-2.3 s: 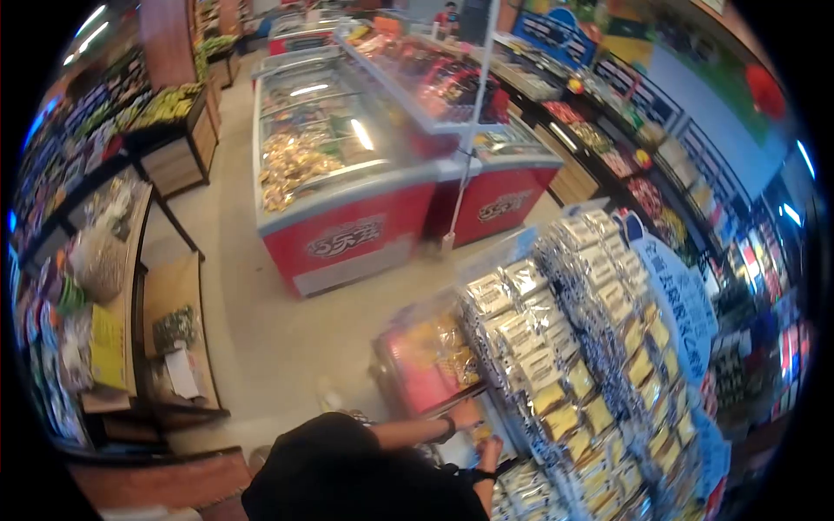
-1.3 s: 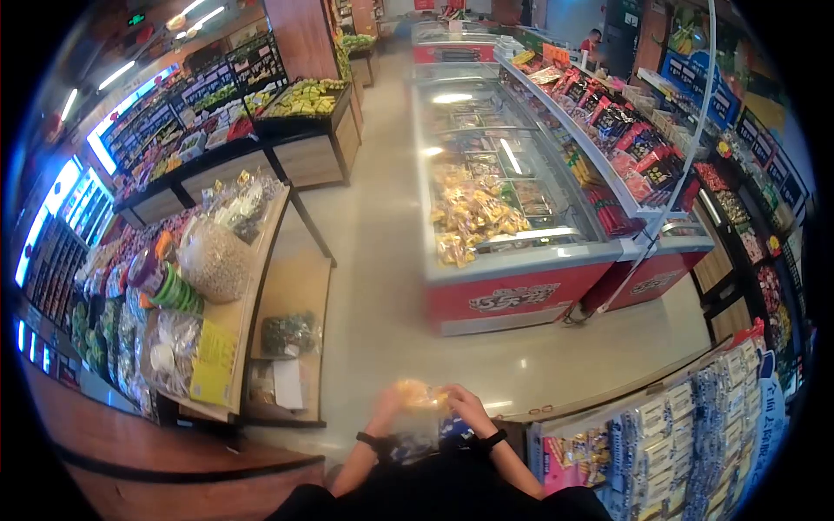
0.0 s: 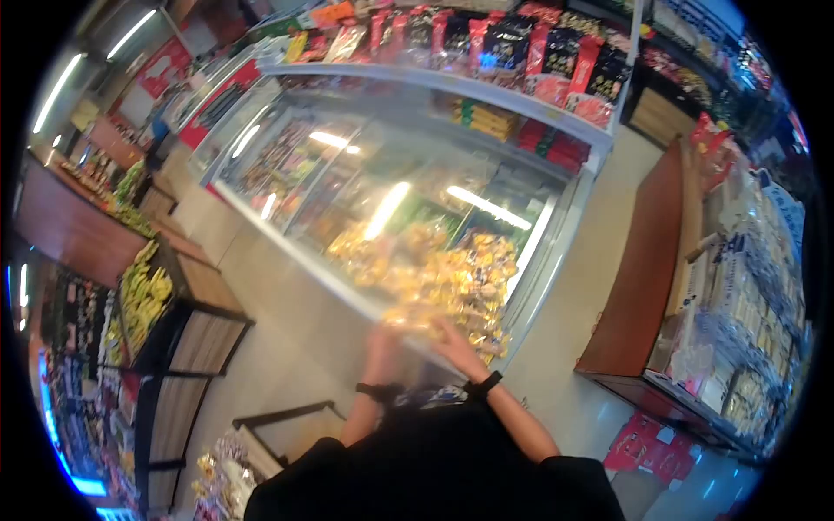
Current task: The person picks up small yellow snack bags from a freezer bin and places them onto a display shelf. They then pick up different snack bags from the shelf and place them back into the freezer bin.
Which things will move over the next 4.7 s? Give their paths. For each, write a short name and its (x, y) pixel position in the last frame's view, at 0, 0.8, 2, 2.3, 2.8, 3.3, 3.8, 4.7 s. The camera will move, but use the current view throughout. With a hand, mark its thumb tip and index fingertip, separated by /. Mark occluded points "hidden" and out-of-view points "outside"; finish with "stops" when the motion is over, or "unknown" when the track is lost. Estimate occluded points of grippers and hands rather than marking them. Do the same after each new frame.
small yellow snack bag: hidden hidden hidden hidden hidden (708, 363) (699, 379) (559, 434)
left hand: (396, 328)/(399, 320) (433, 304)/(443, 298) (668, 436)/(670, 432) (693, 400)/(698, 386) (707, 375)/(703, 360) (705, 373)/(701, 368) (697, 379)/(695, 380) (556, 452)/(550, 441)
right hand: (432, 343)/(435, 315) (460, 339)/(466, 328) (656, 466)/(653, 462) (681, 434)/(679, 430) (699, 377)/(695, 372) (704, 375)/(703, 367) (706, 372)/(704, 371) (573, 418)/(566, 414)

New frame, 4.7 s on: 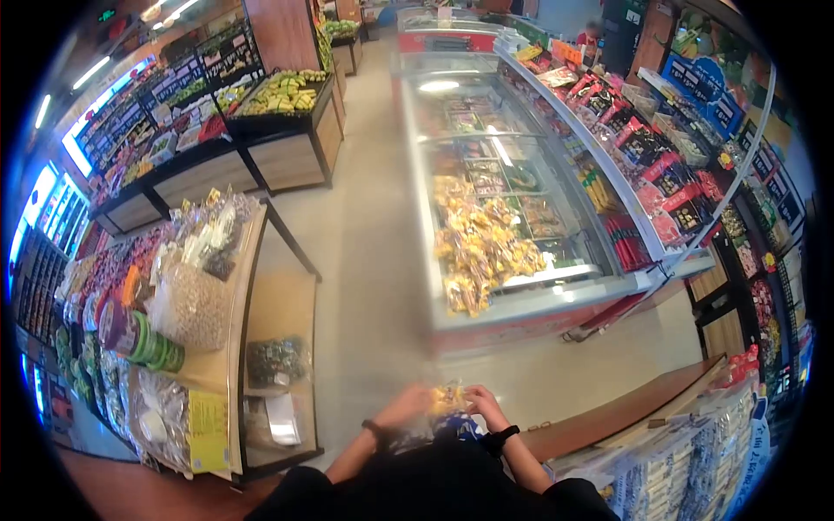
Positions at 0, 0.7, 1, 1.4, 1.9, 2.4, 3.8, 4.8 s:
small yellow snack bag: (447, 397) (387, 279) (413, 245) (460, 204) hidden hidden hidden hidden
left hand: (431, 405)/(436, 394) (381, 282)/(382, 273) (399, 240)/(400, 235) (444, 208)/(449, 205) (446, 206)/(455, 199) (467, 255)/(472, 260) outside (612, 498)/(611, 493)
right hand: (468, 397)/(466, 391) (403, 277)/(399, 274) (427, 253)/(425, 251) (466, 204)/(471, 202) (462, 234)/(462, 233) (469, 300)/(472, 297) outside/(555, 516) (597, 516)/(607, 508)

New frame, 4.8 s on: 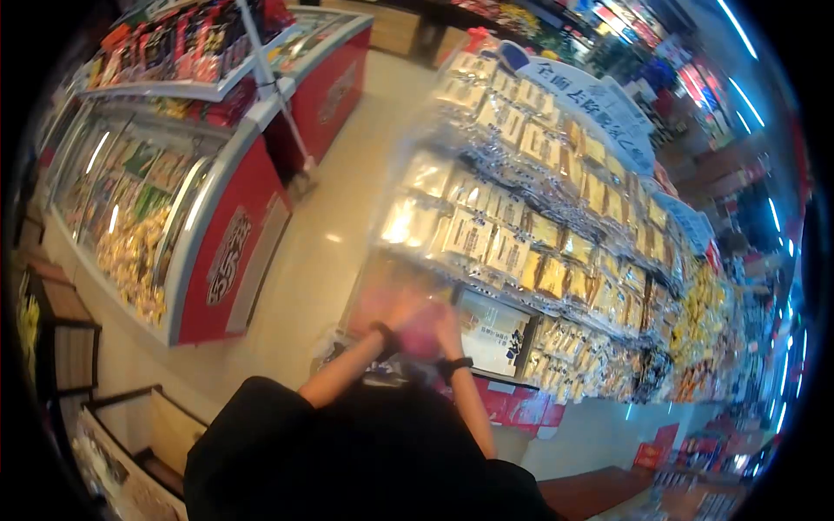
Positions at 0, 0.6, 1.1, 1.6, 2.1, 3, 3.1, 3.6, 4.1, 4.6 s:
small yellow snack bag: hidden (431, 311) (434, 320) (390, 368) (247, 362) (112, 298) (109, 283) (102, 262) hidden hidden
left hand: (421, 292)/(419, 286) (419, 316)/(409, 307) (422, 310)/(416, 304) (381, 372)/(383, 366) (225, 385)/(228, 373) (100, 310)/(101, 305) (99, 298)/(98, 291) (93, 268)/(96, 257) (108, 296)/(114, 295) (206, 366)/(215, 366)
right hand: (434, 317)/(436, 301) (437, 321)/(453, 306) (443, 319)/(444, 312) (393, 372)/(387, 371) (281, 361)/(280, 363) (122, 293)/(127, 293) (122, 279)/(127, 276) (110, 268)/(113, 257) (134, 312)/(138, 307) (231, 410)/(231, 401)

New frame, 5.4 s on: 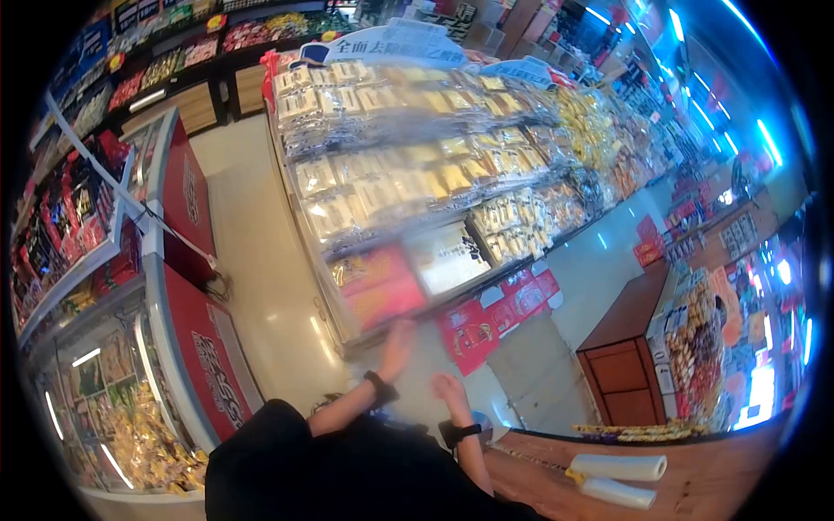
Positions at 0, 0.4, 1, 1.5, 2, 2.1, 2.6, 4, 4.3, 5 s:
small yellow snack bag: (347, 271) (352, 273) (358, 275) (362, 277) (402, 344) (393, 364) (328, 479) (133, 489) (123, 473) hidden
left hand: (412, 334)/(412, 324) (397, 288)/(397, 282) (363, 269)/(353, 267) (365, 299)/(357, 294) (375, 342)/(371, 339) (372, 366)/(370, 363) (330, 493)/(327, 491) (141, 506)/(133, 498) (132, 486)/(126, 476) (138, 479)/(130, 465)
right hand: (439, 379)/(433, 376) (402, 334)/(394, 331) (405, 305)/(392, 305) (376, 266)/(375, 269) (406, 338)/(402, 336) (402, 358)/(397, 357) (329, 462)/(321, 463) (146, 495)/(138, 482) (135, 485)/(129, 475) (148, 456)/(147, 448)

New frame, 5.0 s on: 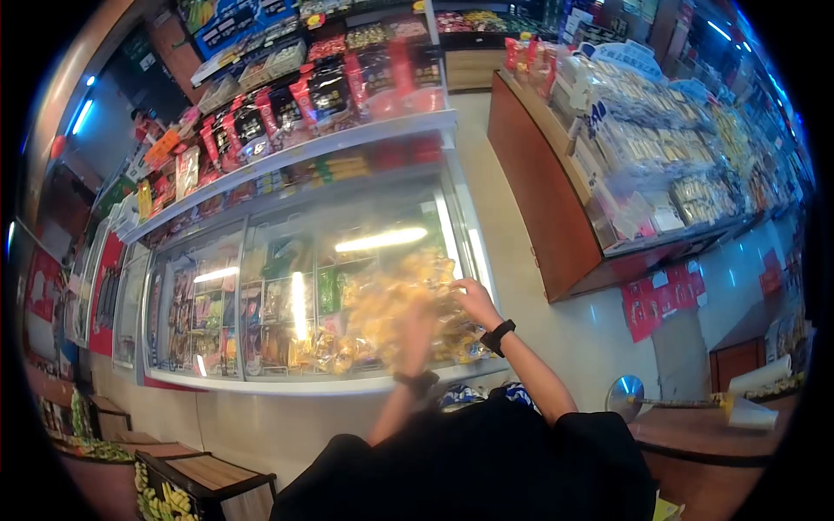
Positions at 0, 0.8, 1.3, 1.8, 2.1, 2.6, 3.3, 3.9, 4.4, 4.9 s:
small yellow snack bag: (440, 289) (599, 316) (657, 335) (676, 276) (666, 232) (644, 212) (622, 198) stops
left hand: (432, 316)/(426, 299) (583, 321)/(585, 312) (655, 330)/(653, 327) (674, 275)/(670, 270) (670, 235)/(666, 225) (661, 216)/(651, 206) (627, 208)/(618, 199) (641, 211)/(634, 204) (632, 271)/(627, 270) (571, 348)/(563, 347)
right hand: (455, 294)/(453, 287) (616, 326)/(614, 319) (663, 347)/(662, 341) (681, 279)/(678, 278) (670, 237)/(667, 235) (652, 221)/(646, 222) (632, 195)/(625, 197) (636, 209)/(629, 209) (625, 258)/(624, 262) (568, 307)/(565, 312)

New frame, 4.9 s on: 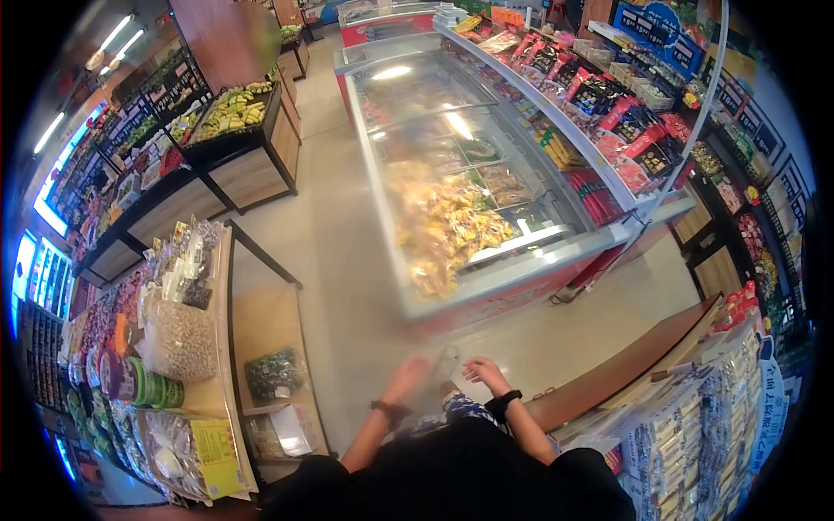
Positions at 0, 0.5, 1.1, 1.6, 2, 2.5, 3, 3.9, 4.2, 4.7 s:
small yellow snack bag: hidden hidden (456, 238) (461, 266) (479, 376) (499, 496) (579, 497) (603, 452) stops
left hand: (424, 365)/(426, 362) (422, 272)/(426, 269) (448, 217)/(451, 215) (456, 247)/(462, 250) (475, 357)/(481, 358) (496, 491)/(503, 490) (565, 497)/(577, 491) (586, 478)/(595, 463) (581, 473)/(592, 459) (543, 473)/(549, 467)
right hand: (470, 364)/(465, 365) (467, 272)/(465, 263) (459, 245)/(465, 239) (448, 284)/(462, 278) (466, 405)/(481, 400) (481, 507)/(493, 505) (570, 510)/(576, 503) (593, 474)/(603, 461) (592, 476)/(601, 462) (545, 462)/(538, 464)

